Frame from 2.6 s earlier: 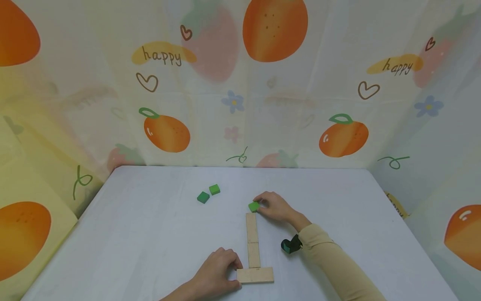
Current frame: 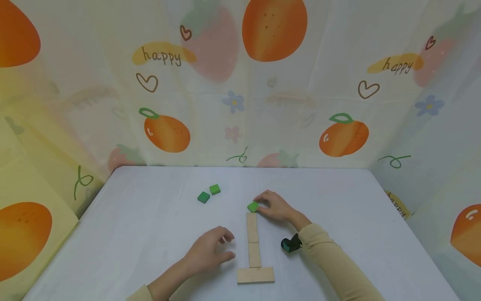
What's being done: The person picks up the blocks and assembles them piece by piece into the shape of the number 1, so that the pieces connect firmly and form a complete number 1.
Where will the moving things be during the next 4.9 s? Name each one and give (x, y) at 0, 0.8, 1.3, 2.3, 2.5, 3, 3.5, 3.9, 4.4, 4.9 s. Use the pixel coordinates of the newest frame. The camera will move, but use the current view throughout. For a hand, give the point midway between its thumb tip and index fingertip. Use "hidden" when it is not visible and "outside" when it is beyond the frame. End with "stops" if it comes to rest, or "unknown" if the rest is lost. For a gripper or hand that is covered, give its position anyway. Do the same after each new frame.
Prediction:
light green square block: (215, 189) (215, 189) (215, 189) (215, 189) (214, 189) (215, 189) (215, 189) (218, 189) (225, 193) (233, 201)
left hand: (230, 246) (209, 201) (206, 194) (210, 189) (209, 189) (209, 189) (209, 190) (212, 190) (218, 193) (227, 201)

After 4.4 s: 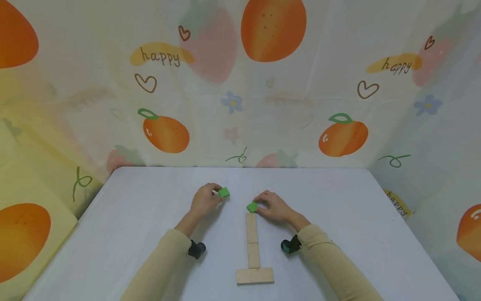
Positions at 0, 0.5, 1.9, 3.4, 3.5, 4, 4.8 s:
light green square block: (224, 193) (233, 202) (242, 209) stops
left hand: (217, 194) (226, 202) (237, 209) (238, 210) (238, 210) (227, 199) (203, 193)

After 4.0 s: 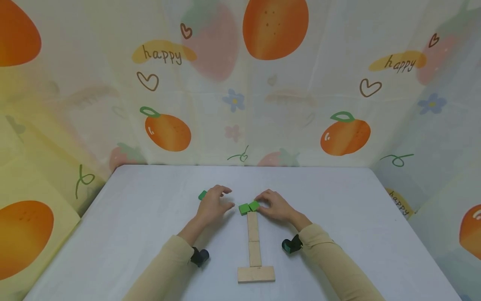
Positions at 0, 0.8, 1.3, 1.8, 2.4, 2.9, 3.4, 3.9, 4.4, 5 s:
dark green square block: (202, 195) (202, 195) (204, 195) (204, 196) (204, 195) (207, 196) (214, 199) (222, 206) (229, 212) (236, 213)
left hand: (228, 197) (204, 191) (201, 194) (201, 196) (200, 196) (203, 196) (210, 199) (218, 207) (225, 213) (232, 214)

